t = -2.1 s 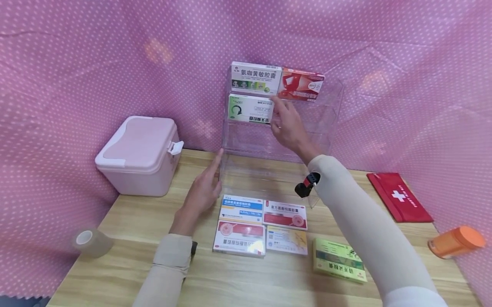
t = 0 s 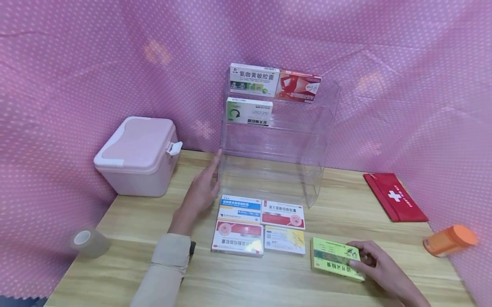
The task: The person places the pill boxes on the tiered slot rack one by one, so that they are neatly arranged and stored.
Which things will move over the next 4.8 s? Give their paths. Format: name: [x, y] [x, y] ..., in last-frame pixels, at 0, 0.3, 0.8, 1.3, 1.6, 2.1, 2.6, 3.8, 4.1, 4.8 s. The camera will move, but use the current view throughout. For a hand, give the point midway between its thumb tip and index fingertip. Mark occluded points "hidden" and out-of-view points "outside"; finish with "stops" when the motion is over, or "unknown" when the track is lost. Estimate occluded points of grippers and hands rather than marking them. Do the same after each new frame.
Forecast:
yellow-green pill box: [337, 258] [337, 259] [339, 261] [340, 261] [341, 259] [344, 249] [347, 233] [347, 186] [349, 171] [333, 124]
right hand: [343, 251] [344, 254] [348, 257] [352, 254] [352, 253] [356, 243] [358, 229] [361, 186] [364, 171] [347, 123]

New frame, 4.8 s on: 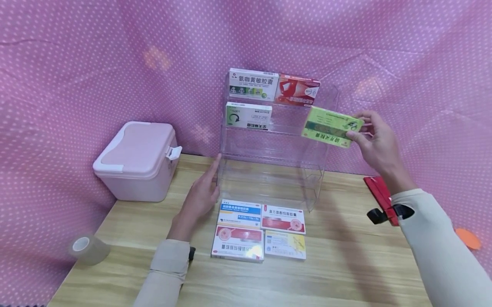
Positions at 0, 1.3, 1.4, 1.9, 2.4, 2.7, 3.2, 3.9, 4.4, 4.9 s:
yellow-green pill box: [332, 127] [296, 114] [295, 116] stops
white and yellow pill box: [285, 245] [285, 245] [285, 245] [285, 245] [285, 245] [285, 245] [287, 246] [297, 254] [300, 256] [302, 247]
right hand: [346, 126] [308, 108] [305, 111] [305, 115] [313, 151] [306, 196] [297, 242] [305, 249] [308, 247] [311, 241]

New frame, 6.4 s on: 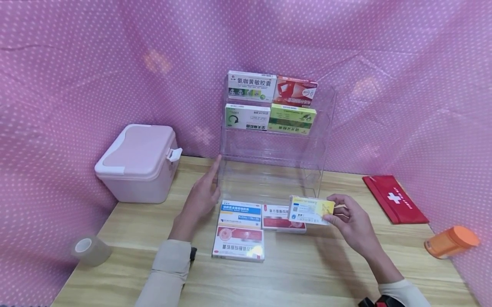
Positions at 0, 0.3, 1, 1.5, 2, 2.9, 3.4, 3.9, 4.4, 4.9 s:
white and yellow pill box: [311, 211] [313, 207] [315, 202] [315, 186] [312, 170] [294, 144] [283, 143] [263, 144] [244, 143] [243, 143]
right hand: [322, 209] [324, 205] [326, 201] [325, 186] [322, 171] [305, 142] [294, 141] [274, 141] [256, 144] [264, 144]

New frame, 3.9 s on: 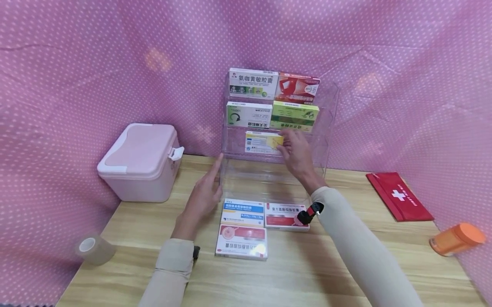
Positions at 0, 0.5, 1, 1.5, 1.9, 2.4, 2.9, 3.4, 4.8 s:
white and yellow pill box: [265, 142] [246, 141] stops
red and white pill box: [287, 216] [287, 216] [287, 216] [287, 216] [287, 216] [294, 224] [297, 230] [299, 234] [308, 221]
right hand: [276, 139] [258, 142] [266, 142] [284, 186] [296, 215] [303, 215] [305, 226] [309, 228] [320, 216]

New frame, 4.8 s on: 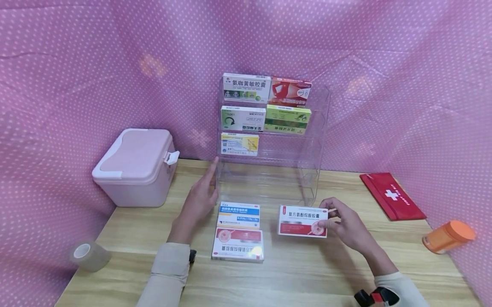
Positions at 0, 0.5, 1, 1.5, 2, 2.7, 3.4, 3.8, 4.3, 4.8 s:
red and white pill box: [303, 222] [308, 212] [322, 191] [330, 164] [322, 134] [297, 132] [280, 143] stops
right hand: [315, 217] [321, 207] [337, 189] [345, 165] [337, 139] [311, 130] [293, 138] [295, 141] [285, 164] [255, 222]

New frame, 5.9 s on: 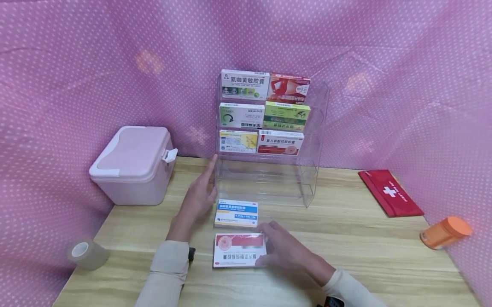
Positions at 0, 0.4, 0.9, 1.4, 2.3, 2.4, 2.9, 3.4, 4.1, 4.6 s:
red and white pill box: [240, 251] [241, 254] [246, 247] [261, 224] [282, 180] [284, 176] [288, 158] [282, 158] [248, 165] [240, 165]
right hand: [251, 246] [252, 245] [258, 236] [274, 217] [297, 178] [299, 174] [302, 156] [293, 155] [264, 161] [258, 165]

